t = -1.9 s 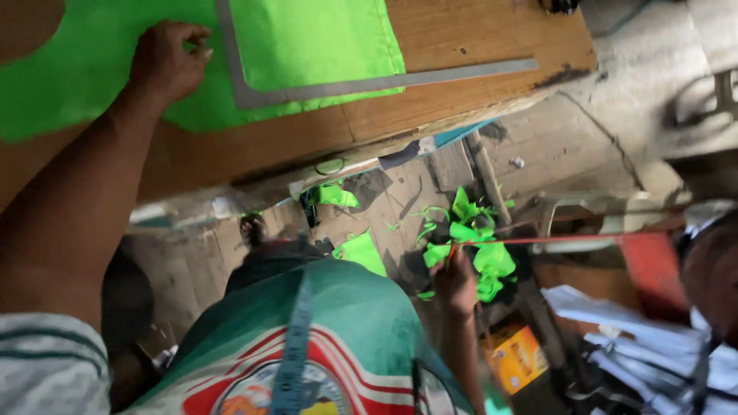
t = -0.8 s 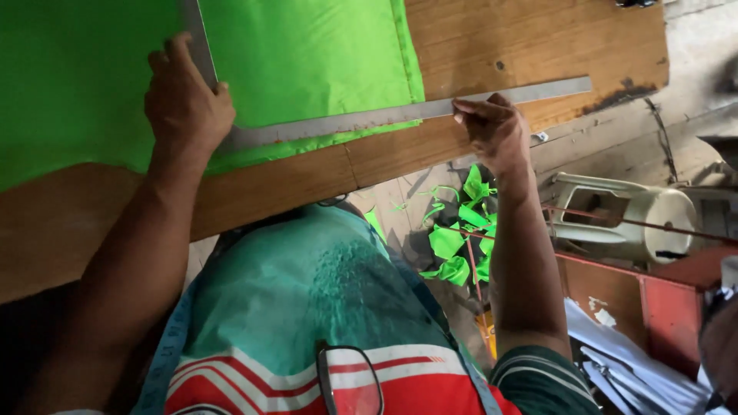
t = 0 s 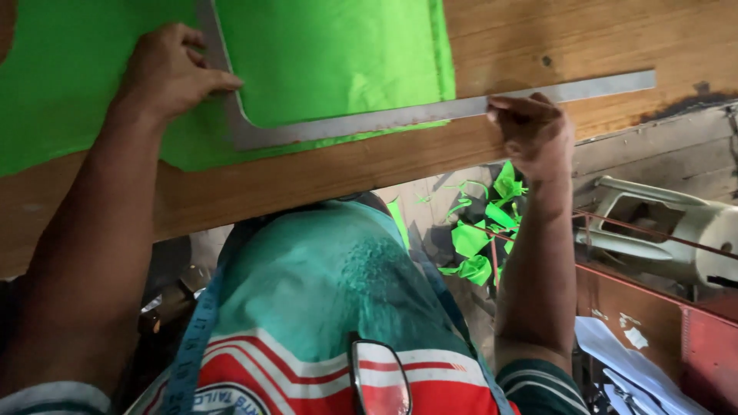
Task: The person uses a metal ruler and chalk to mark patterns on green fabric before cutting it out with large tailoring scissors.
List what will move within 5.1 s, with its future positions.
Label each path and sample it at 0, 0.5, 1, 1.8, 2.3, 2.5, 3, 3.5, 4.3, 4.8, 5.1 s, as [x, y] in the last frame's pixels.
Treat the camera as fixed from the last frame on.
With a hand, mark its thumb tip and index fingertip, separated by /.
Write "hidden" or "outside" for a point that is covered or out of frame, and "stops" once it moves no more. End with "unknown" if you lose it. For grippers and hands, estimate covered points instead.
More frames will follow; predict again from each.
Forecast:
L-shaped metal ruler: [244, 136] [264, 138] [269, 139] [275, 128] [267, 136] [259, 140] [249, 147] [247, 151] [247, 149] [246, 147] [250, 141]
orange tailor's chalk: [491, 106] [494, 105] [260, 178] [292, 185] [312, 189] [327, 192] [396, 173] [401, 170] [402, 170] [405, 169] [410, 165]
left hand: [237, 87]/[201, 44] [237, 89]/[209, 54] [245, 91]/[213, 56] [259, 90]/[219, 53] [247, 90]/[218, 51] [239, 90]/[210, 50] [232, 95]/[198, 59] [231, 98]/[196, 60] [229, 96]/[200, 57] [219, 87]/[199, 61] [229, 83]/[199, 52]
right hand: [491, 110]/[491, 99] [498, 110]/[498, 99] [260, 181]/[262, 175] [225, 152]/[234, 159] [310, 191]/[315, 186] [328, 193]/[331, 190] [396, 174]/[397, 176] [402, 169]/[402, 171] [407, 170]/[406, 169] [406, 171]/[407, 171] [415, 168]/[412, 168]

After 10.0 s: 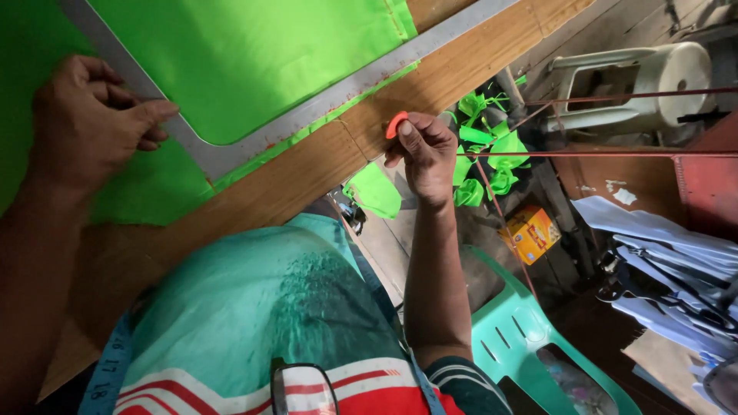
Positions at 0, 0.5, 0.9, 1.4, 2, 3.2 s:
orange tailor's chalk: [397, 123] [396, 127] [397, 127] [402, 126] [410, 131] [418, 122]
right hand: [402, 127]/[396, 126] [403, 128]/[397, 127] [404, 128]/[398, 127] [407, 127]/[400, 124] [416, 132]/[410, 127] [421, 127]/[419, 128]

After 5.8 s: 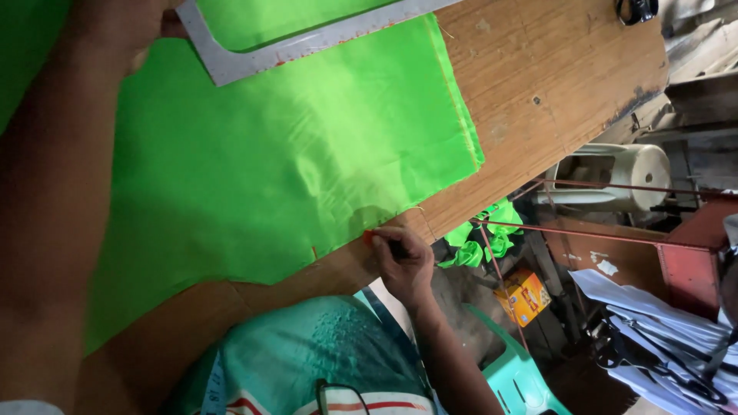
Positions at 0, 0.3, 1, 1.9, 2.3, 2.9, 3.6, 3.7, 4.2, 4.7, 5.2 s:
L-shaped metal ruler: hidden [226, 70] [236, 67] [227, 72] [231, 70] [232, 73] [230, 54] [228, 52] [259, 72] [304, 317] [326, 318]
orange tailor's chalk: [368, 236] [368, 237] [367, 236] [366, 234] [365, 237] [371, 233] [352, 175] [349, 165] [332, 114] hidden hidden
right hand: [374, 237]/[374, 231] [375, 236]/[375, 230] [373, 237]/[372, 234] [374, 236]/[372, 234] [373, 237]/[371, 234] [377, 235]/[376, 223] [221, 83]/[226, 80] [223, 83]/[229, 85] [326, 124]/[321, 98] [290, 254]/[297, 262] [318, 282]/[318, 271]

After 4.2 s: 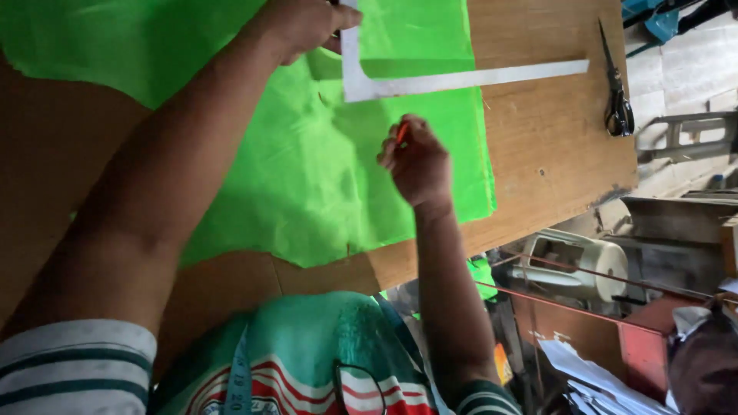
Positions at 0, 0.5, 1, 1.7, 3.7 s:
L-shaped metal ruler: [356, 89] [337, 279] [348, 288] [334, 265] [342, 272]
orange tailor's chalk: [401, 134] hidden hidden hidden [392, 263]
left hand: [357, 19]/[356, 26] [250, 335]/[253, 341] [285, 346]/[270, 340] [278, 306]/[277, 286] [331, 163]/[316, 102]
right hand: [394, 140]/[396, 120] [340, 234]/[341, 244] [353, 267]/[352, 260] [357, 305]/[352, 277] [391, 265]/[388, 259]

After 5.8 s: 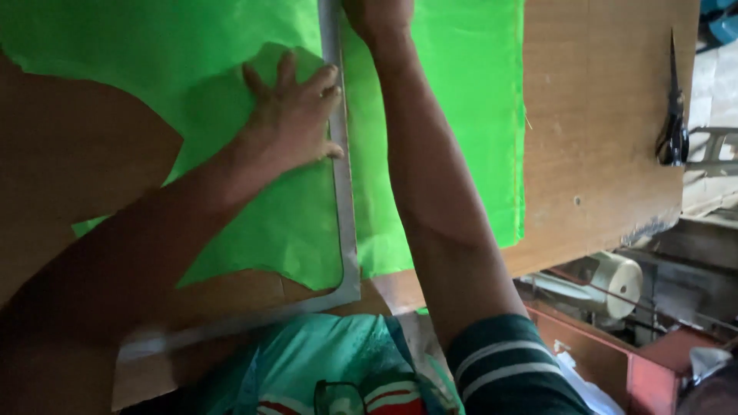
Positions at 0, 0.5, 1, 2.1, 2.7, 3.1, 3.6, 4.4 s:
L-shaped metal ruler: [349, 292] [353, 290] [355, 290] [283, 317] [494, 321] stops
orange tailor's chalk: hidden hidden [445, 332] [575, 233] [603, 196] stops
large black-handled tailoring scissors: [673, 113] [673, 113] [673, 113] [673, 113] [647, 104] [643, 110] [533, 277] [497, 298]

